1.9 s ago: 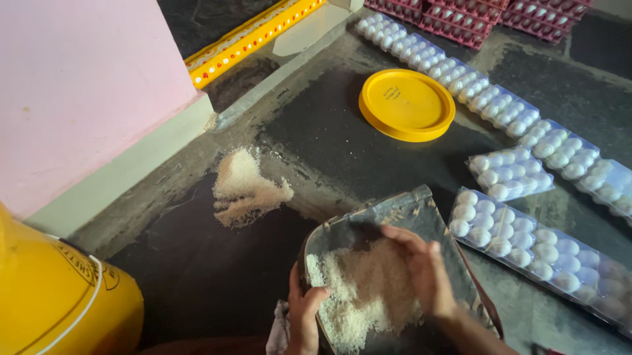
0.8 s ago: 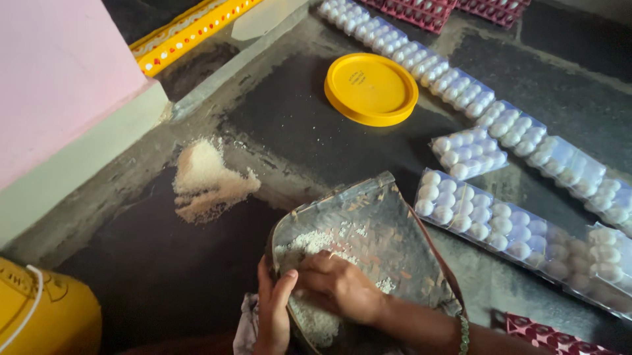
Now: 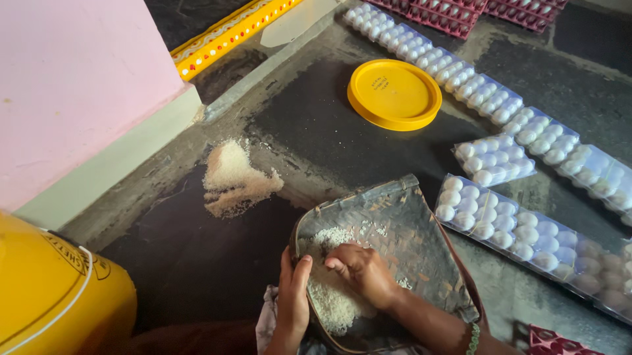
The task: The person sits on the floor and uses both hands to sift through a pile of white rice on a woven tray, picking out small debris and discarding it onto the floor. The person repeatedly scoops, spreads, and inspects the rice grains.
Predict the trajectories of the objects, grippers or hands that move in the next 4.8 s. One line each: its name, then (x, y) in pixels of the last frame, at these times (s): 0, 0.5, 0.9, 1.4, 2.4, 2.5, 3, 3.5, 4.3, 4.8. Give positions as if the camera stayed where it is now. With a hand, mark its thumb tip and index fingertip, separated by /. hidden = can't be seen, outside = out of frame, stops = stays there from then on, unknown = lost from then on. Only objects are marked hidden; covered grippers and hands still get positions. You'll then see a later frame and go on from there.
left hand: (304, 258)/(302, 241) (304, 258)/(299, 236) (304, 259)/(298, 235) (306, 260)/(296, 237) (305, 271)/(294, 240) stops
right hand: (325, 265)/(330, 262) (335, 258)/(335, 262) (338, 254)/(332, 256) (336, 252)/(325, 248) (354, 258)/(331, 268) (355, 260)/(332, 268) (350, 260)/(332, 263) (351, 256)/(335, 258) (343, 254)/(335, 261) (343, 252)/(335, 261)

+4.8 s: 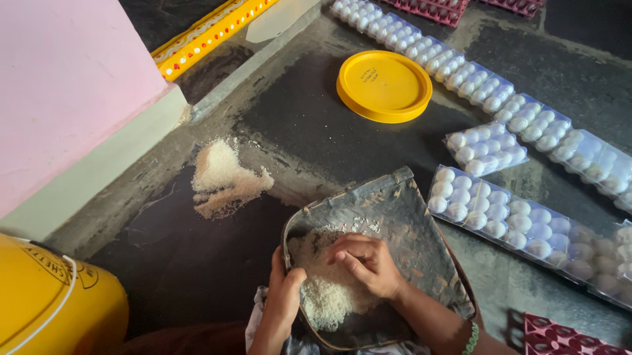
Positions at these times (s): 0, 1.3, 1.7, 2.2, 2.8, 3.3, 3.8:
woven winnowing tray: (377, 258) (294, 189) (281, 228) (284, 198) (284, 201) (310, 215) (321, 217)
batch of white rice grains: (334, 277) (295, 214) (300, 248) (288, 201) (296, 227) (312, 238) (320, 243)
left hand: (301, 272)/(290, 244) (217, 249)/(223, 245) (206, 249)/(236, 244) (219, 223)/(236, 223) (226, 230)/(238, 232) (253, 233)/(263, 240) (265, 229)/(273, 240)
right hand: (340, 254)/(333, 263) (343, 205)/(332, 209) (334, 225)/(327, 220) (345, 178)/(341, 182) (347, 190)/(335, 198) (338, 238)/(330, 227) (327, 266)/(317, 254)

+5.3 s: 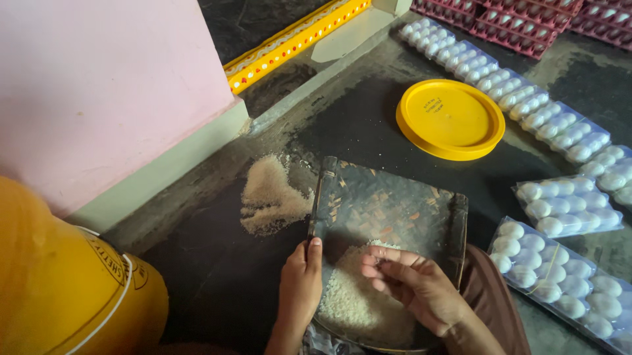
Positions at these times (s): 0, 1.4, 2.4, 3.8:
woven winnowing tray: (389, 252) (387, 256) (384, 255) (371, 254)
right hand: (388, 264)/(370, 253) (392, 263)/(379, 242) (394, 257)/(395, 222) (476, 190)/(493, 166)

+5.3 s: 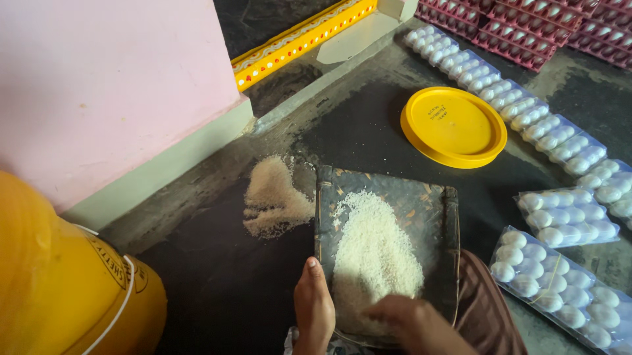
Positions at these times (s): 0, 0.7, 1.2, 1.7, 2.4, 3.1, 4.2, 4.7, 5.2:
batch of white rice grains: (375, 261) (374, 259) (374, 258) (377, 261) (378, 263) (379, 261) (381, 246) stops
left hand: (309, 258)/(329, 280) (309, 259)/(330, 276) (310, 260)/(326, 267) (306, 259)/(321, 262) (308, 258)/(326, 279) (311, 253)/(328, 277) (313, 253)/(332, 272) stops
right hand: (392, 320)/(369, 309) (359, 347)/(359, 328) (358, 308)/(361, 281) (411, 298)/(402, 279) (383, 250)/(370, 243) (367, 233)/(349, 224) (367, 310)/(349, 301) (373, 280)/(355, 300) (388, 241)/(357, 263)

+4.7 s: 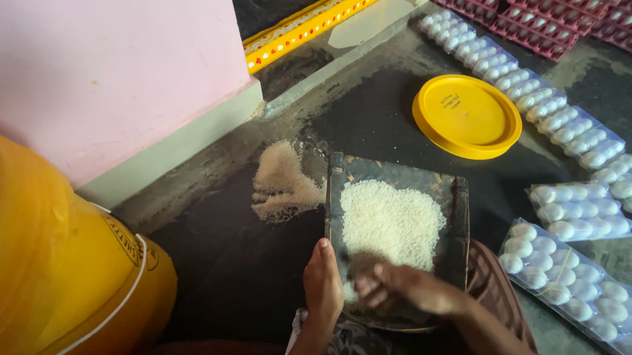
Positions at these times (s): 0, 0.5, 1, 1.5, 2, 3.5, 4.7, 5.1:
woven winnowing tray: (397, 243) (396, 243) (398, 244) (391, 236) (331, 204) (333, 194) (311, 212) (314, 208)
batch of white rice grains: (390, 235) (389, 236) (392, 236) (387, 244) (329, 251) (328, 218) (315, 232) (318, 230)
left hand: (321, 239)/(338, 262) (321, 239)/(339, 258) (323, 240)/(339, 261) (331, 243)/(334, 246) (263, 227)/(280, 237) (265, 214)/(278, 219) (256, 214)/(267, 222) (278, 214)/(273, 221)
right hand: (381, 267)/(362, 286) (398, 229)/(365, 250) (389, 296)/(389, 322) (467, 259)/(480, 242) (401, 206)/(395, 202) (397, 190)/(383, 219) (373, 200)/(370, 221) (374, 198)/(368, 220)

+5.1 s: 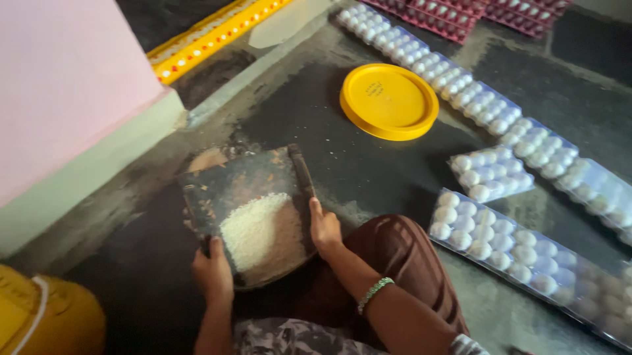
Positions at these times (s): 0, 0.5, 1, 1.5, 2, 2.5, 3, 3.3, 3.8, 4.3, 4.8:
woven winnowing tray: (255, 215) (258, 201) (263, 195) (247, 184) (261, 188) (291, 204) (297, 206) (299, 205) (305, 202) stops
batch of white rice grains: (263, 237) (263, 221) (275, 236) (275, 226) (278, 231) (296, 248) (298, 252) (299, 252) (300, 254) (307, 250) (308, 249)
left hand: (215, 227)/(213, 236) (223, 226)/(212, 232) (228, 225)/(214, 226) (221, 223)/(215, 224) (227, 225)/(228, 229) (242, 231)/(251, 236) (229, 236)/(251, 238) (233, 235)/(251, 238) (239, 233)/(256, 232) (244, 232)/(255, 229) (246, 232)/(263, 239)
right hand: (313, 194)/(313, 217) (310, 200)/(309, 209) (310, 209)/(311, 197) (309, 203)/(310, 190) (299, 218)/(297, 203) (300, 269)/(291, 224) (295, 269)/(291, 240) (302, 257)/(299, 242) (315, 216)/(298, 221) (291, 184)/(267, 184) (287, 166)/(261, 175)

